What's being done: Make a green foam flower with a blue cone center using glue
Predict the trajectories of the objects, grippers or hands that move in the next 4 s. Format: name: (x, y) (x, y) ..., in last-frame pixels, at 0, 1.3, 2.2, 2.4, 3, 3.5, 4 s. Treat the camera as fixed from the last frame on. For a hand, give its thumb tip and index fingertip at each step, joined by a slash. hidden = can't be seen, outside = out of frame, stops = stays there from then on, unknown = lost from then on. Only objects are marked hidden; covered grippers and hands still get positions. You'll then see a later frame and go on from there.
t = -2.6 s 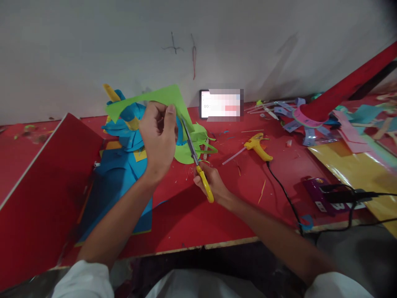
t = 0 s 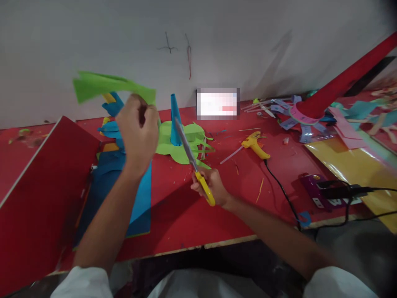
scissors with yellow and red handles: (197, 171) (202, 166) (185, 190) (185, 190) (174, 184) stops
bunch of green foam strips: hidden hidden (186, 173) (194, 173) (201, 161) stops
right hand: (185, 186)/(199, 184) (188, 175)/(202, 177) (188, 174)/(188, 159) (192, 166)/(194, 169) (207, 150)/(211, 159) stops

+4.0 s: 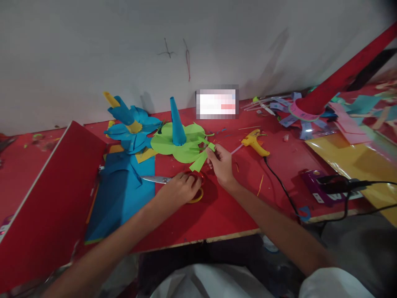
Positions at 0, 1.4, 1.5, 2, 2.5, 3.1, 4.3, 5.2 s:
scissors with yellow and red handles: (174, 182) (142, 179) stops
yellow hot glue gun: (254, 142) (254, 142) (249, 137) (252, 138) (250, 130) (223, 140) (226, 148) (221, 158)
bunch of green foam strips: (202, 158) (192, 172) (193, 173) (197, 173) (197, 172) (193, 171) (196, 170) (195, 167)
left hand: (190, 186)/(198, 181) (197, 165)/(196, 157) (197, 166)/(197, 156) (198, 168)/(200, 161) (196, 164)/(195, 164) (192, 160)/(192, 160) (196, 173)/(194, 170) (189, 162)/(188, 167)
right hand: (206, 148)/(211, 157) (245, 136)/(244, 135) (250, 140)/(253, 137) (255, 148)/(258, 143) (250, 142)/(255, 132) (225, 147)/(223, 140) (218, 151)/(224, 150) (222, 163)/(217, 154)

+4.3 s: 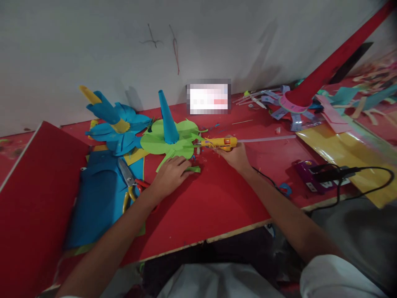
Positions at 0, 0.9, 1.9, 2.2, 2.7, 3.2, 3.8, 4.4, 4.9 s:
yellow hot glue gun: (221, 144) (217, 154) (215, 156) (215, 156) (215, 156) (221, 151) (218, 154) (214, 157) (214, 156)
left hand: (192, 172)/(189, 169) (184, 160)/(183, 166) (185, 163)/(186, 167) (186, 164)/(187, 167) (188, 166)/(189, 167) (186, 167)/(189, 166) (186, 167)/(188, 166) (177, 170)/(180, 167) (174, 171)/(179, 172)
right hand: (213, 148)/(219, 146) (217, 160)/(212, 150) unknown

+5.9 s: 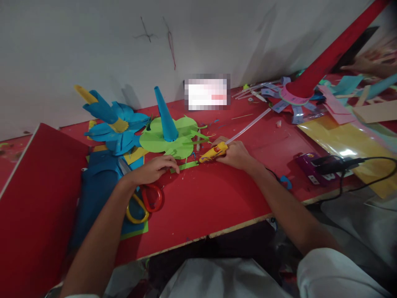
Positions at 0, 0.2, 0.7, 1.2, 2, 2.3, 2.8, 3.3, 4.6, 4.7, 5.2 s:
bunch of green foam strips: (187, 166) (187, 165) (188, 165) (189, 166) (167, 147) (171, 150) (174, 150) (177, 150) (189, 165) stops
left hand: (167, 168)/(178, 174) (172, 168)/(178, 173) (181, 168)/(174, 167) (186, 172)/(181, 168) (160, 146)/(161, 144) (170, 152)/(161, 158) (172, 153)/(166, 157) (172, 152)/(175, 153) (184, 162)/(184, 165) stops

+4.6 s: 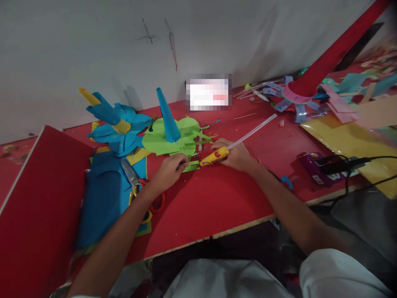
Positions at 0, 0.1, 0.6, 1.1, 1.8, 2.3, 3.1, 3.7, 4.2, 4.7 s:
yellow hot glue gun: (215, 156) (215, 156) (215, 156) (215, 156) (218, 153) (217, 155) (215, 156) (217, 151) (219, 147) (214, 140)
left hand: (187, 163)/(187, 165) (187, 163)/(187, 166) (186, 163)/(188, 165) (185, 165)/(188, 167) (192, 171)/(190, 168) (192, 169)/(190, 167) (188, 169)/(189, 168) (194, 174)/(186, 169) (192, 171)/(189, 169) (193, 167)/(187, 173)
right hand: (215, 157)/(211, 153) (216, 157)/(211, 153) (216, 157)/(211, 153) (215, 158)/(213, 154) (215, 157)/(215, 151) (215, 158)/(214, 152) (214, 159)/(214, 156) (214, 153)/(217, 151) (214, 150)/(215, 147) (206, 150)/(207, 149)

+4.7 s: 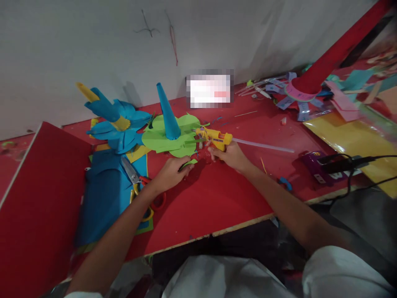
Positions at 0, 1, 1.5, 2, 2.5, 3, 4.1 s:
yellow hot glue gun: (215, 137) (209, 142) (214, 137) (224, 131) (223, 131) (230, 127) (227, 133)
bunch of green foam strips: (189, 163) (193, 160) (194, 155) (196, 149) (189, 146) (169, 143) (200, 149)
left hand: (193, 165)/(187, 171) (195, 163)/(190, 169) (190, 159)/(187, 166) (185, 154)/(184, 160) (177, 149)/(177, 153) (159, 144)/(157, 141) (198, 157)/(185, 164)
right hand: (207, 148)/(208, 147) (200, 158)/(202, 154) (204, 152)/(207, 150) (210, 145)/(212, 139) (211, 143)/(212, 138) (217, 138)/(219, 136) (212, 143)/(214, 140)

